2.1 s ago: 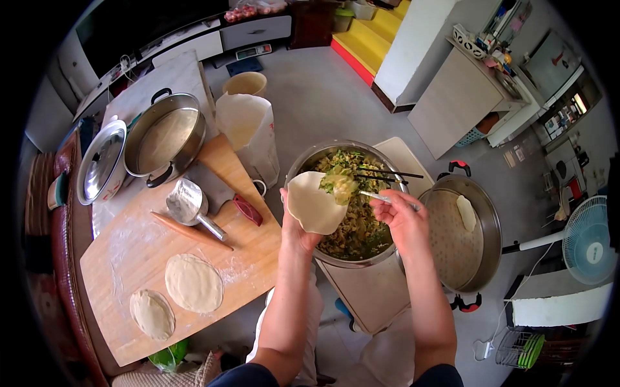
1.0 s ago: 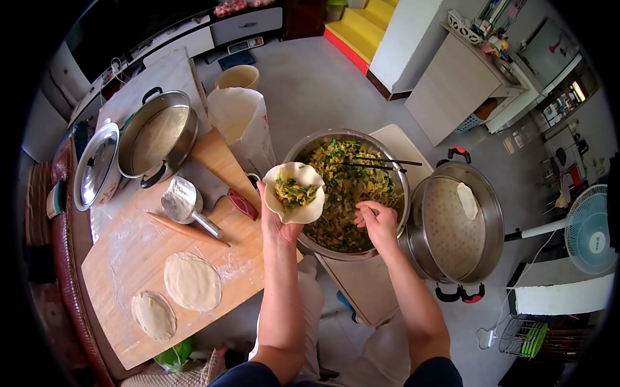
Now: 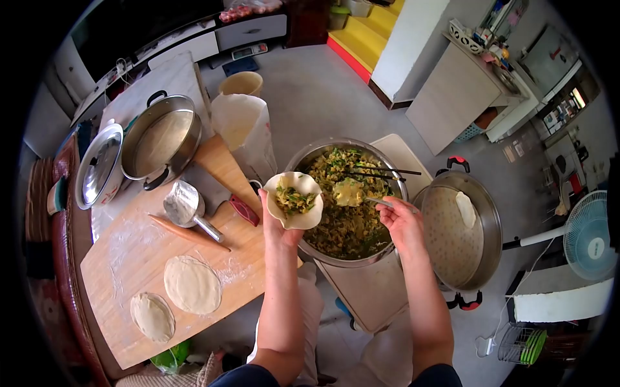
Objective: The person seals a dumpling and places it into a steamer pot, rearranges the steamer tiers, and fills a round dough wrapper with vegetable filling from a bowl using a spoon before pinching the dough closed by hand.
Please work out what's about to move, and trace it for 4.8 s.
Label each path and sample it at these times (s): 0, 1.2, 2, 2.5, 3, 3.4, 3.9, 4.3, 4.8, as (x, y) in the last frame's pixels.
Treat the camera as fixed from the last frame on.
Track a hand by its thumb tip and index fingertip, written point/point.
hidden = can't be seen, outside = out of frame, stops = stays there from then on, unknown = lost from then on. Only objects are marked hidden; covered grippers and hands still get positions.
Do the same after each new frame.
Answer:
round dough wrapper: (294, 200) (313, 202) (301, 201) (294, 201) (317, 201) (319, 201) (316, 201) (318, 203) (324, 201)
metal spoon: (368, 199) (367, 198) (355, 214) (364, 198) (329, 209) (329, 207) (325, 210) (317, 213) (331, 212)
left hand: (260, 190)/(287, 174) (278, 184)/(310, 173) unknown
right hand: (395, 202)/(386, 198) (390, 215)/(386, 208) (369, 212)/(362, 211) (393, 204)/(383, 199) (343, 242)/(338, 231) (351, 239)/(343, 227) (344, 244)/(335, 232) (333, 244)/(325, 232) (351, 238)/(347, 225)

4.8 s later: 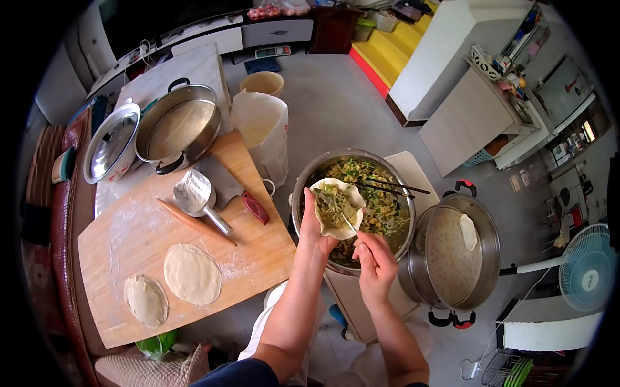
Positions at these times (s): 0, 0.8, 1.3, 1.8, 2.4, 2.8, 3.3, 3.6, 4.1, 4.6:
round dough wrapper: (337, 208) (331, 207) (336, 208) (354, 213) (369, 225) (370, 226) (370, 229) (369, 229) (371, 232) (373, 233)
metal spoon: (346, 219) (384, 201) (374, 261) stops
left hand: (304, 189)/(338, 181) (300, 188)/(332, 178) (303, 187)/(334, 179) (317, 188)/(352, 183) (351, 198)/(380, 206) (344, 198)/(383, 208) (347, 199)/(385, 212) stops
right hand: (361, 245)/(359, 233) (397, 239)/(397, 226) (364, 250)/(371, 240) (364, 242)/(367, 237) (380, 233)/(384, 231) (382, 237)/(385, 234) (386, 236)/(392, 229) (386, 235)/(389, 225) (388, 234)/(397, 222) (386, 237)/(394, 226)

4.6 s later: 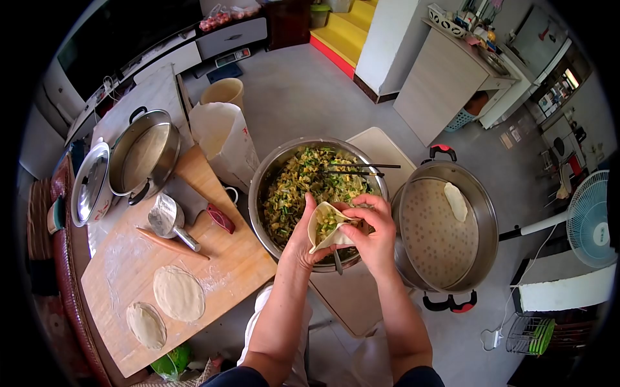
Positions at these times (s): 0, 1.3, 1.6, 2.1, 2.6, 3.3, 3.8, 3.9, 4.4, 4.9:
round dough wrapper: (329, 225) (336, 225) (335, 225) (335, 224) (337, 225) (324, 216) stops
left hand: (301, 194)/(344, 203) (339, 232)/(346, 207) (336, 228)/(346, 208) (337, 231)/(343, 206) (339, 231)/(346, 206) (311, 214)/(320, 191) (314, 214)/(323, 192) stops
right hand: (344, 227)/(349, 213) (350, 223)/(355, 219) (352, 226)/(355, 214) (349, 226)/(352, 213) (352, 223)/(353, 212) (346, 244)/(358, 220) (345, 232)/(355, 218) (343, 234)/(354, 216) (340, 229)/(350, 211) (345, 228)/(355, 220)

